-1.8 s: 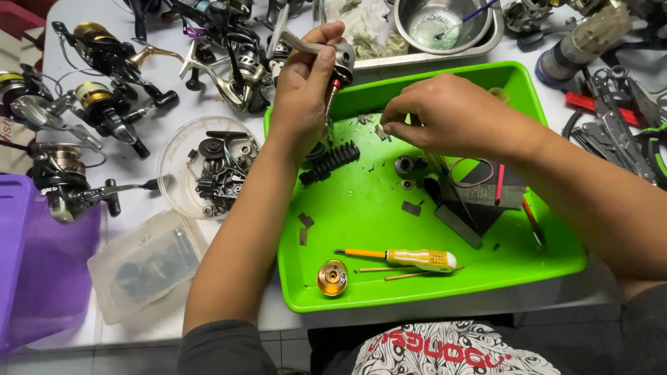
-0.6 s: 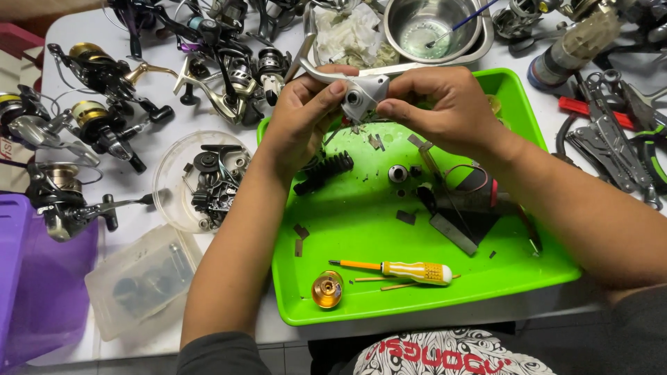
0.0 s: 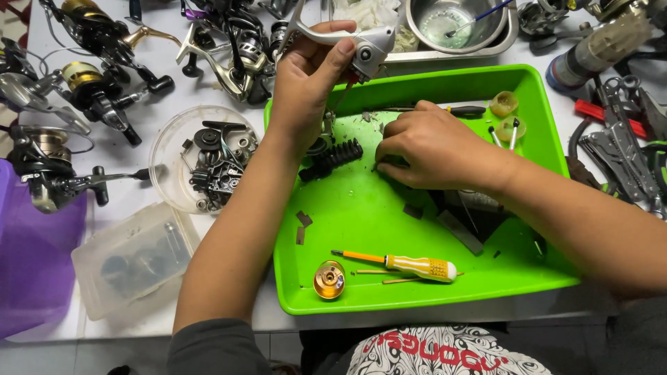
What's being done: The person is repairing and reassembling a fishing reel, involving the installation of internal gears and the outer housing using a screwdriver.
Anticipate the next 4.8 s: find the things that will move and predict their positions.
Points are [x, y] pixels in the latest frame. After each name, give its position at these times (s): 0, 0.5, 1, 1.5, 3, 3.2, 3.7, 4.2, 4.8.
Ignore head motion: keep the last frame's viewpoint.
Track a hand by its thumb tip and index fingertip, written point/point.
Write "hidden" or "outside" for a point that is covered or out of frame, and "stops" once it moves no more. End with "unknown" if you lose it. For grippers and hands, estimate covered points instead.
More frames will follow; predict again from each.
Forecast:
silver fishing reel body: [368, 50] [367, 49] [367, 48] [369, 48] [391, 72] stops
left hand: [350, 46]/[353, 31] [349, 46]/[352, 31] [347, 44]/[350, 29] [348, 43]/[351, 28] [377, 67]/[380, 52] [379, 68]/[382, 52] [381, 70]/[383, 53] [381, 74]/[387, 51] [374, 63]/[386, 39]
right hand: [381, 170]/[385, 160] [379, 167]/[392, 162] [389, 148]/[385, 141] [372, 155]/[376, 149] [423, 61]/[422, 55] stops

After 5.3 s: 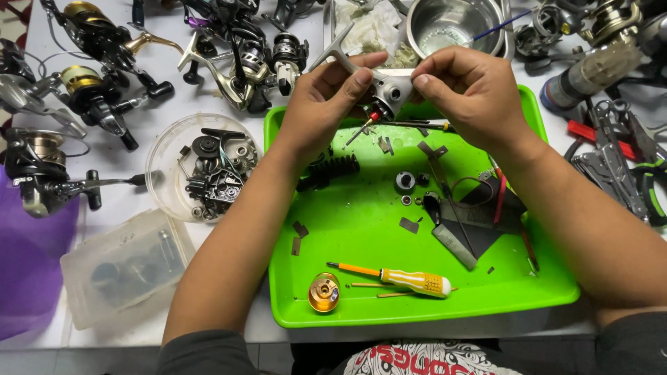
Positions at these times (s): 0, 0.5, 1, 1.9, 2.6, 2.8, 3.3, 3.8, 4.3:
left hand: [369, 77]/[383, 59] [369, 73]/[382, 69] [370, 74]/[381, 71] [369, 72]/[381, 73] [368, 73]/[381, 71] [368, 74]/[382, 69] [369, 74]/[381, 68] stops
right hand: [416, 81]/[415, 79] [407, 91]/[405, 92] [401, 95]/[401, 96] [402, 94]/[403, 95] [405, 89]/[407, 92] [406, 87]/[410, 91] [408, 88]/[414, 89] [410, 91]/[407, 81] [408, 90]/[408, 85]

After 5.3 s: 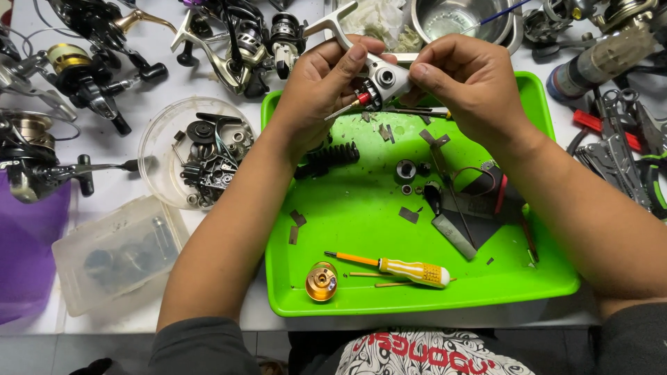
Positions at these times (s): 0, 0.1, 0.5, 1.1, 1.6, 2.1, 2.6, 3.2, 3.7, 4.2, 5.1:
silver fishing reel body: [384, 78] [384, 79] [385, 76] [346, 29] [318, 19] [305, 22] [282, 34] [286, 35] [288, 33] [315, 31] [337, 60]
gray reel rotor with gold bail wire: hidden hidden hidden [316, 141] [307, 143] [303, 163] [299, 184] stops
left hand: [364, 51]/[382, 47] [363, 51]/[382, 48] [364, 50]/[381, 44] [307, 20]/[317, 27] [272, 4]/outside outside/[259, 5] [248, 2]/[234, 37] [255, 1]/[238, 47] outside/[241, 40] [277, 13]/[283, 6] [310, 37]/[308, 37]
right hand: [413, 72]/[417, 71] [413, 73]/[415, 72] [414, 68]/[411, 63] [405, 81]/[397, 61] [304, 147]/[313, 105] [333, 160]/[328, 144] [318, 183]/[329, 186] [321, 186]/[328, 189] [342, 153]/[340, 148] [417, 119]/[418, 99] [416, 115]/[416, 103]

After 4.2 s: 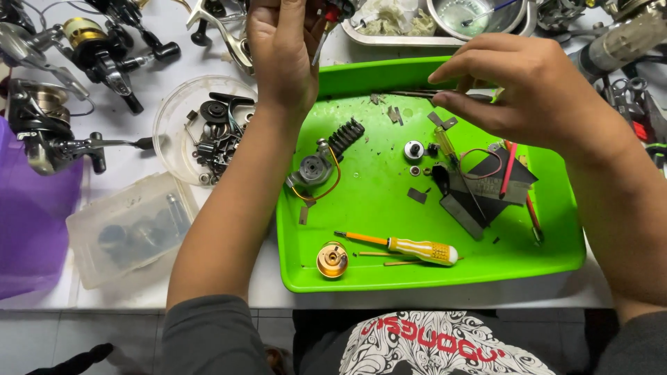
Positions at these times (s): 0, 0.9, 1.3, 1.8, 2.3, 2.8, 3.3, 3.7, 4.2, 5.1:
silver fishing reel body: [336, 7] [355, 39] [355, 39] [351, 38] [352, 31] [353, 30] [351, 32] [352, 30] [357, 28] [372, 30]
left hand: outside [329, 14]/[328, 14] [329, 14]/[324, 11] [325, 14]/[323, 17] [322, 9]/[326, 2] [322, 9]/[326, 10] [321, 10]/[323, 5] [322, 6]/[325, 3] [324, 7]/[332, 3] [347, 11]/outside

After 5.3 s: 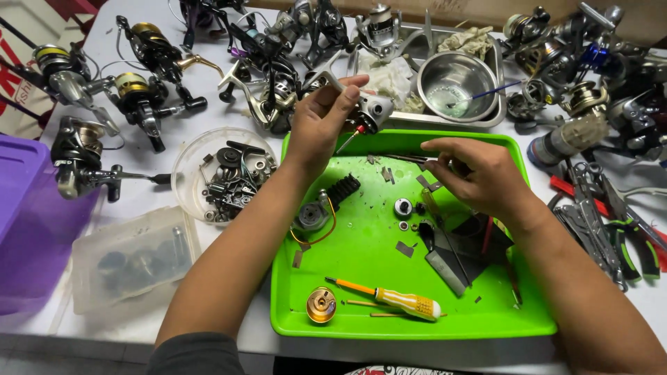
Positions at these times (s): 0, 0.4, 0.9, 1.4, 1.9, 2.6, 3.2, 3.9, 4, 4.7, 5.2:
yellow and white screwdriver: [394, 298] [394, 298] [394, 298] [394, 298] [394, 298] [394, 298] [394, 298] [394, 298] [393, 298] [443, 180] [479, 131]
left hand: [354, 88]/[361, 78] [359, 91]/[368, 80] [357, 91]/[367, 82] [358, 94]/[369, 87] [358, 95]/[368, 86] [359, 96]/[369, 87] [358, 95]/[369, 88] [348, 90]/[359, 78] [347, 91]/[359, 80] [350, 91]/[356, 76] [376, 119]/[371, 85]
right hand: [430, 163]/[422, 144] [435, 159]/[429, 140] [437, 156]/[431, 137] [433, 164]/[433, 141] [433, 163]/[432, 142] [433, 163]/[432, 142] [431, 165]/[431, 146] [401, 289]/[411, 264] [397, 315]/[408, 286] [467, 188]/[437, 169] [497, 146]/[477, 119]

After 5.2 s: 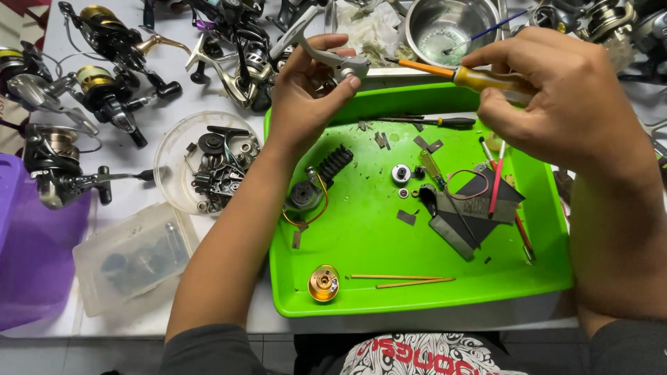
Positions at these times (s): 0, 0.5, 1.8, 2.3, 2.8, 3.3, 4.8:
silver fishing reel body: [349, 69] [350, 72] [350, 70] [346, 67] [344, 70] [349, 69] [365, 62]
yellow and white screwdriver: [475, 79] [461, 88] [451, 95] [444, 94] [442, 92] [444, 95] [475, 87]
left hand: [357, 82]/[345, 43] [362, 86]/[351, 50] [362, 88]/[356, 57] [360, 84]/[352, 53] [363, 87]/[356, 48] [367, 88]/[358, 45] [388, 81]/[374, 40]
right hand: [496, 94]/[471, 65] [479, 100]/[454, 74] [446, 112]/[453, 81] [438, 98]/[441, 81] [437, 99]/[440, 77] [437, 98]/[442, 90] [448, 104]/[477, 76]

